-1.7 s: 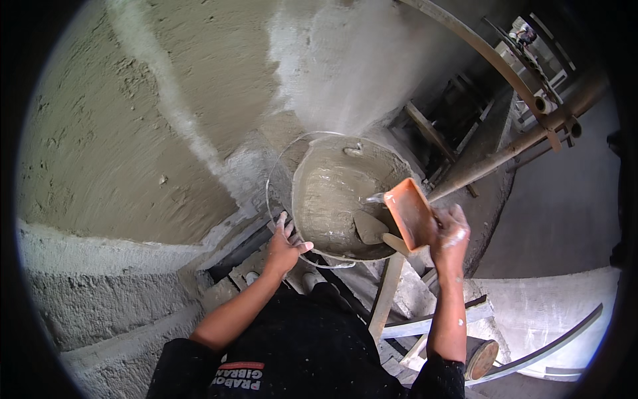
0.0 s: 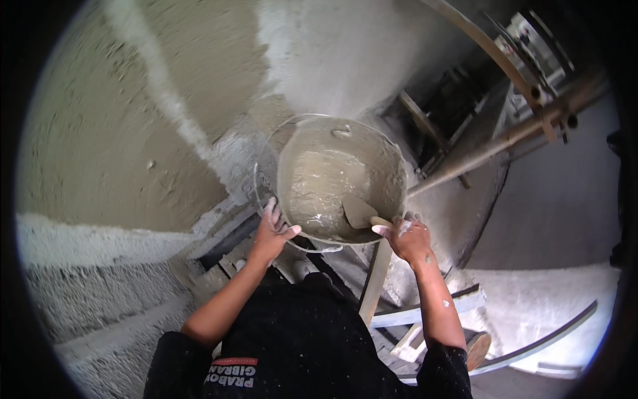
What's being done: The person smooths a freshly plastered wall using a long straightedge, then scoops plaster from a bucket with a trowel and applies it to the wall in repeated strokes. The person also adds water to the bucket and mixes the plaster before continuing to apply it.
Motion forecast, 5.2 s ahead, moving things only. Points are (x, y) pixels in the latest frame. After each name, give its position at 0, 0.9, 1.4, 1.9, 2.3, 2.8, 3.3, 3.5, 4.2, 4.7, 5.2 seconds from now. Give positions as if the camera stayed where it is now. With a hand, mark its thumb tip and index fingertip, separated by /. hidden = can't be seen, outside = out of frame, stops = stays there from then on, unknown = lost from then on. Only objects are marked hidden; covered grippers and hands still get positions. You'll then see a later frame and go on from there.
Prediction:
pointed metal trowel with wooden handle: (365, 215) (347, 148) (345, 160) (349, 164) (368, 171) (370, 188) (373, 158) (375, 195) (366, 198) (333, 195) (339, 188)
left hand: (299, 229)/(273, 198) (313, 231)/(277, 197) (307, 232)/(271, 202) (306, 231)/(272, 204) (306, 232)/(272, 204) (310, 231)/(274, 203) (311, 232)/(276, 203) (312, 232)/(276, 204) (306, 234)/(269, 209) (303, 234)/(268, 210) (301, 231)/(266, 208)
right hand: (385, 232)/(401, 225) (366, 160)/(369, 159) (361, 180)/(362, 170) (362, 191)/(361, 184) (390, 198)/(388, 186) (390, 200)/(394, 200) (392, 174)/(395, 168) (397, 202)/(397, 192) (395, 197)/(397, 198) (353, 192)/(360, 187) (356, 202)/(366, 194)

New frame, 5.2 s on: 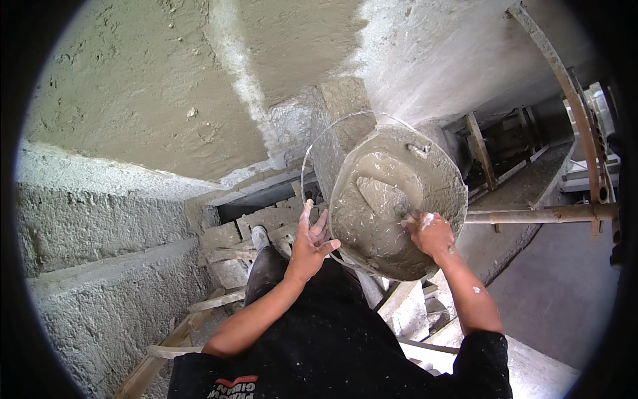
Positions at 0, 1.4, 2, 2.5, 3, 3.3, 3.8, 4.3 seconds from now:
pointed metal trowel with wooden handle: (391, 203) (410, 183) (401, 215) (397, 212) (393, 206) (384, 238) (394, 208) (278, 139)
left hand: (340, 243)/(309, 202) (336, 240)/(305, 204) (346, 242)/(312, 205) (348, 242)/(313, 204) (342, 246)/(308, 208) (342, 245)/(307, 207) (273, 244)/(253, 227) (236, 264)/(225, 257)
right hand: (403, 228)/(415, 220) (420, 200)/(423, 186) (404, 227)/(411, 220) (400, 235)/(407, 224) (406, 225)/(409, 216) (396, 248)/(402, 241) (420, 231)/(428, 222) (340, 151)/(345, 121)

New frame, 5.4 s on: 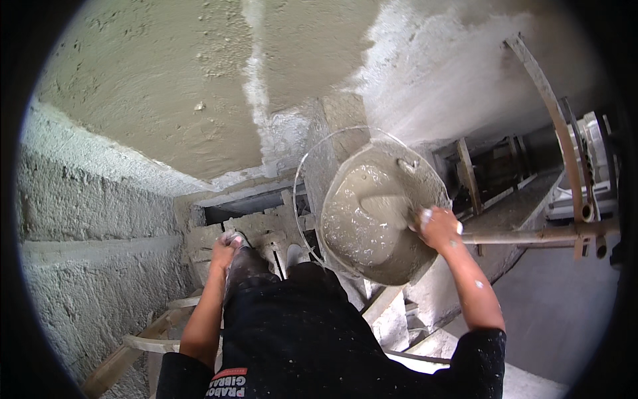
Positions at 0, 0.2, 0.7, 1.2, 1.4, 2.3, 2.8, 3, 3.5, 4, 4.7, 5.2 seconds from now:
pointed metal trowel with wooden handle: (395, 210) (381, 201) (373, 235) (291, 135) (219, 184) (398, 212) (383, 216) (367, 237) (381, 207) (217, 142) (215, 43) (391, 216)
left hand: (240, 238)/(234, 232) (250, 238)/(244, 228) (229, 262)/(226, 255) (219, 264)/(213, 258) (211, 278)/(207, 275) (226, 240)/(221, 234) (233, 247)/(229, 241) (230, 254)/(226, 249) (225, 254)/(221, 247) (214, 262)/(210, 257) (212, 267)/(210, 263) (262, 225)/(256, 199)
right hand: (416, 222)/(420, 212) (396, 219)/(395, 213) (396, 246)/(404, 238) (333, 158)/(345, 138) (259, 182)/(268, 164) (422, 227)/(432, 219) (399, 231)/(398, 228) (387, 244)/(389, 239) (406, 230)/(419, 223) (250, 154)/(262, 132) (237, 65)/(252, 51) (415, 231)/(419, 219)

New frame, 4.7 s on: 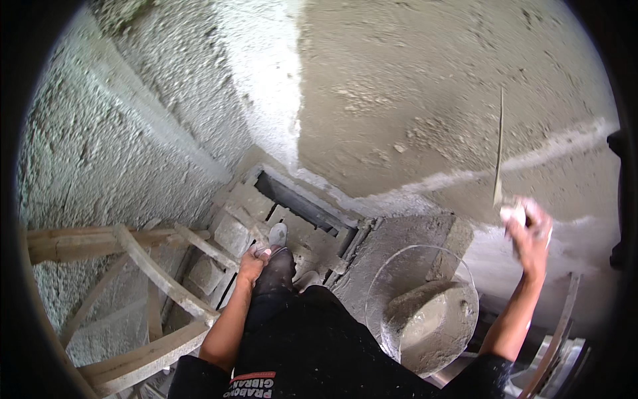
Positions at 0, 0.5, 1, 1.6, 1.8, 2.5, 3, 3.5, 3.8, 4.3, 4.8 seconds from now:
pointed metal trowel with wooden handle: (498, 175) (430, 329) (412, 323) (406, 332) (446, 326) (355, 178) (493, 288) (425, 315) (406, 318) (395, 327) (406, 330)
left hand: (268, 252)/(266, 245) (369, 280)/(375, 254) (394, 325)/(405, 289) (384, 311)/(391, 277) (354, 281)/(352, 257) (258, 261)/(251, 252) (291, 248)/(287, 238) (388, 314)/(402, 282) (395, 324)/(406, 288) (397, 322)/(403, 285) (390, 309)/(392, 273)
right hand: (502, 220)/(506, 209) (435, 348)/(442, 343) (413, 345)/(413, 338) (414, 351)/(413, 350) (446, 352)/(451, 348) (397, 202)/(393, 193) (492, 326)/(499, 321) (417, 336)/(418, 332) (412, 340)/(411, 331) (397, 347)/(402, 339) (414, 349)/(415, 351)

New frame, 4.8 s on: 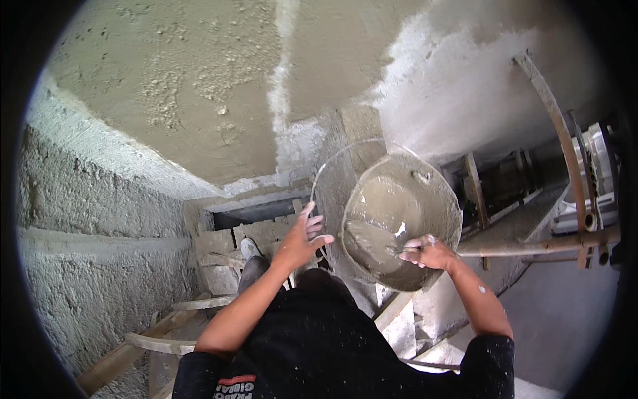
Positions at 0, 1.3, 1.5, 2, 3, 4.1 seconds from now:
pointed metal trowel with wooden handle: (379, 244) (236, 32) (324, 107) (419, 219) (397, 257) (415, 194)
left hand: (330, 239)/(309, 206) (220, 252)/(213, 243) (229, 237)/(221, 223) (336, 239)/(326, 201) (339, 246)/(328, 207) (328, 248)/(320, 213)
right hand: (403, 257)/(410, 257) (267, 54)/(274, 42) (375, 148)/(381, 130) (433, 254)/(434, 247) (423, 273)/(423, 268) (422, 220)/(428, 219)

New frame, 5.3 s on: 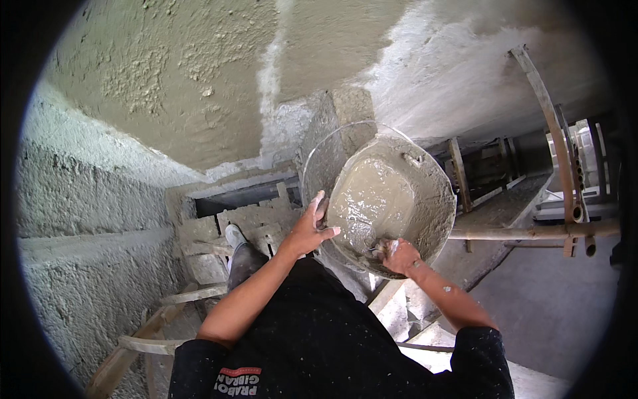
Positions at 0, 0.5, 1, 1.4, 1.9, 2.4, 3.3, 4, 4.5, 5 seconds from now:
pointed metal trowel with wooden handle: (369, 251) (392, 198) (279, 117) (130, 189) (117, 92) (177, 119) (131, 177) (147, 136) (121, 94) (93, 132)
left hand: (339, 231)/(323, 195) (338, 226)/(321, 194) (279, 229)/(269, 214) (216, 253)/(212, 249) (216, 247)/(213, 242) (212, 252)/(209, 247) (214, 251)/(211, 246) (211, 258)/(209, 254) (213, 257)/(211, 253) (210, 262)/(208, 258)
right hand: (377, 254)/(382, 244) (412, 224)/(421, 219) (322, 149)/(339, 126) (155, 174)/(162, 163) (141, 94)/(150, 88) (195, 121)/(203, 107) (153, 159)/(156, 148) (162, 132)/(169, 116) (141, 89)/(147, 73) (111, 132)/(115, 130)

